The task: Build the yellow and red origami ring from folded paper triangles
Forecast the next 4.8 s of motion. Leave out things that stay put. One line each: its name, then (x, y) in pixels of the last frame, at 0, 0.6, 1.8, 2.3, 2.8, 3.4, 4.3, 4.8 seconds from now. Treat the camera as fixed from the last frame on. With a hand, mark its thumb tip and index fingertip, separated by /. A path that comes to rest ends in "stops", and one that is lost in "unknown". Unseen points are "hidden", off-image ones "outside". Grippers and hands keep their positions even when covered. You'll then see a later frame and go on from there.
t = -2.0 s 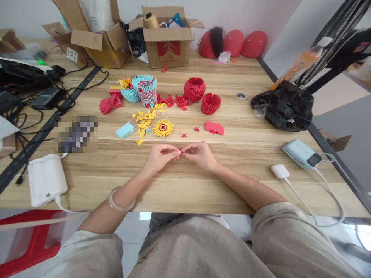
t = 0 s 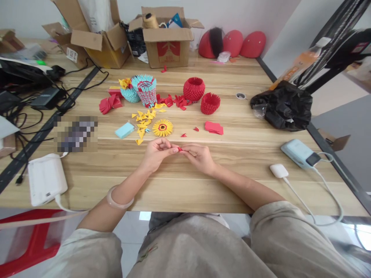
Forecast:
strip of stacked red paper triangles: hidden (175, 151) (189, 148) (186, 150) (184, 154) (187, 154) (178, 146) (173, 144)
red folded paper triangle: (180, 149) (159, 136) (178, 149) (179, 150) hidden hidden hidden hidden
left hand: (180, 151)/(169, 149) (161, 133)/(160, 130) (178, 153)/(177, 148) (178, 153)/(177, 149) (182, 156)/(179, 151) (182, 156)/(177, 152) (177, 146)/(175, 146) (170, 143)/(170, 142)
right hand: (181, 153)/(178, 153) (179, 155)/(171, 154) (186, 151)/(186, 151) (188, 152)/(185, 154) (186, 156)/(183, 159) (182, 157)/(182, 155) (250, 148)/(251, 136) (305, 164)/(309, 159)

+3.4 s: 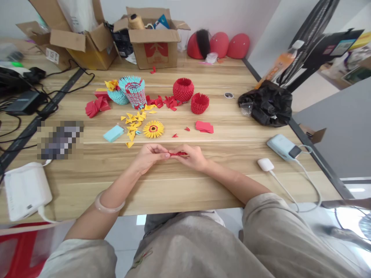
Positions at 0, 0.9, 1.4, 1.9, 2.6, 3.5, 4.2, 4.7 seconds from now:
strip of stacked red paper triangles: (177, 154) (168, 146) (165, 143) (164, 144) (165, 145) (162, 143) stops
red folded paper piece: hidden hidden hidden hidden hidden hidden (169, 113) (172, 159)
left hand: (172, 156)/(167, 153) (167, 147)/(166, 146) (161, 144)/(161, 142) (162, 149)/(160, 144) (160, 150)/(162, 146) (158, 147)/(159, 144) (161, 144)/(161, 140) (174, 158)/(177, 155)
right hand: (173, 158)/(172, 155) (238, 145)/(239, 133) (288, 156)/(291, 152) (246, 138)/(245, 131) (184, 132)/(179, 132) (173, 108)/(172, 109) (171, 111)/(168, 113) (174, 159)/(173, 158)

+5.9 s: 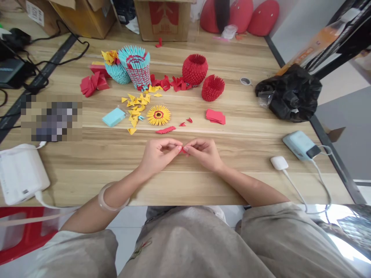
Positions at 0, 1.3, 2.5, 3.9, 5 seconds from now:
red folded paper piece: (183, 150) (180, 141) (179, 142) (184, 145) (182, 142)
left hand: (182, 148)/(182, 146) (181, 145)/(181, 142) (183, 147)/(178, 139) (183, 146)/(183, 144) (181, 143)/(181, 139)
right hand: (183, 148)/(183, 151) (184, 144)/(183, 145) (184, 145)/(185, 143) (187, 142)/(186, 143) (186, 149)/(184, 147)

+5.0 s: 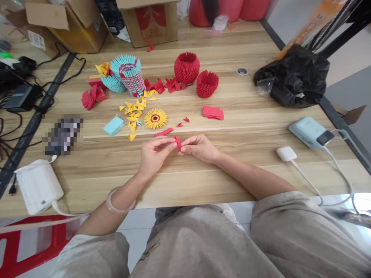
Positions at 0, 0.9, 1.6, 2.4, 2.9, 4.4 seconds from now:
left hand: (177, 145)/(176, 141) (180, 147)/(177, 143) (176, 143)/(174, 139) (179, 150)/(183, 148) (179, 150)/(183, 147) (177, 148)/(176, 145)
right hand: (182, 150)/(180, 148) (181, 143)/(182, 147) (182, 154)/(174, 153) (181, 145)/(180, 147) stops

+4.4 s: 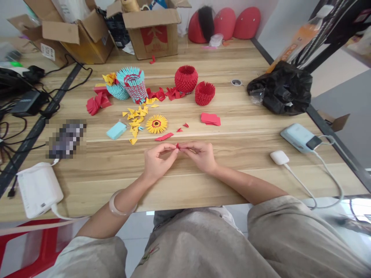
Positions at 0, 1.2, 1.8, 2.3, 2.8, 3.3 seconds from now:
strip of stacked red paper triangles: (164, 137) hidden (184, 143) (184, 141) (183, 141) (185, 147)
red folded paper piece: (177, 146) (147, 127) (168, 138) (173, 142) stops
left hand: (177, 151)/(176, 148) (147, 127)/(145, 123) (170, 142)/(167, 138) (174, 146)/(172, 141) (174, 145)/(171, 141) (174, 146)/(173, 143)

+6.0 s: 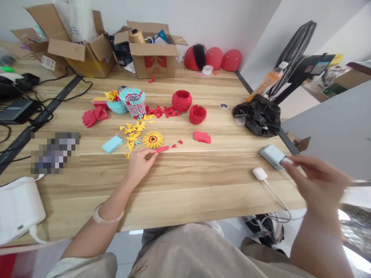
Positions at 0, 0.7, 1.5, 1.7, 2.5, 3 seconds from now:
strip of stacked red paper triangles: (162, 149) (161, 148) (159, 157) stops
white earbud case: (260, 174) (257, 174) (262, 178) (266, 177) (267, 165) (266, 165)
small white earbud: (286, 161) hidden hidden (278, 160) (276, 155) (272, 163)
left hand: (157, 153)/(158, 153) (153, 153)/(155, 152) (266, 183)/(264, 184) (277, 175)/(274, 178) (266, 164)/(271, 169) (266, 164)/(270, 167)
right hand: (283, 163)/(283, 163) (257, 164)/(253, 159) unknown

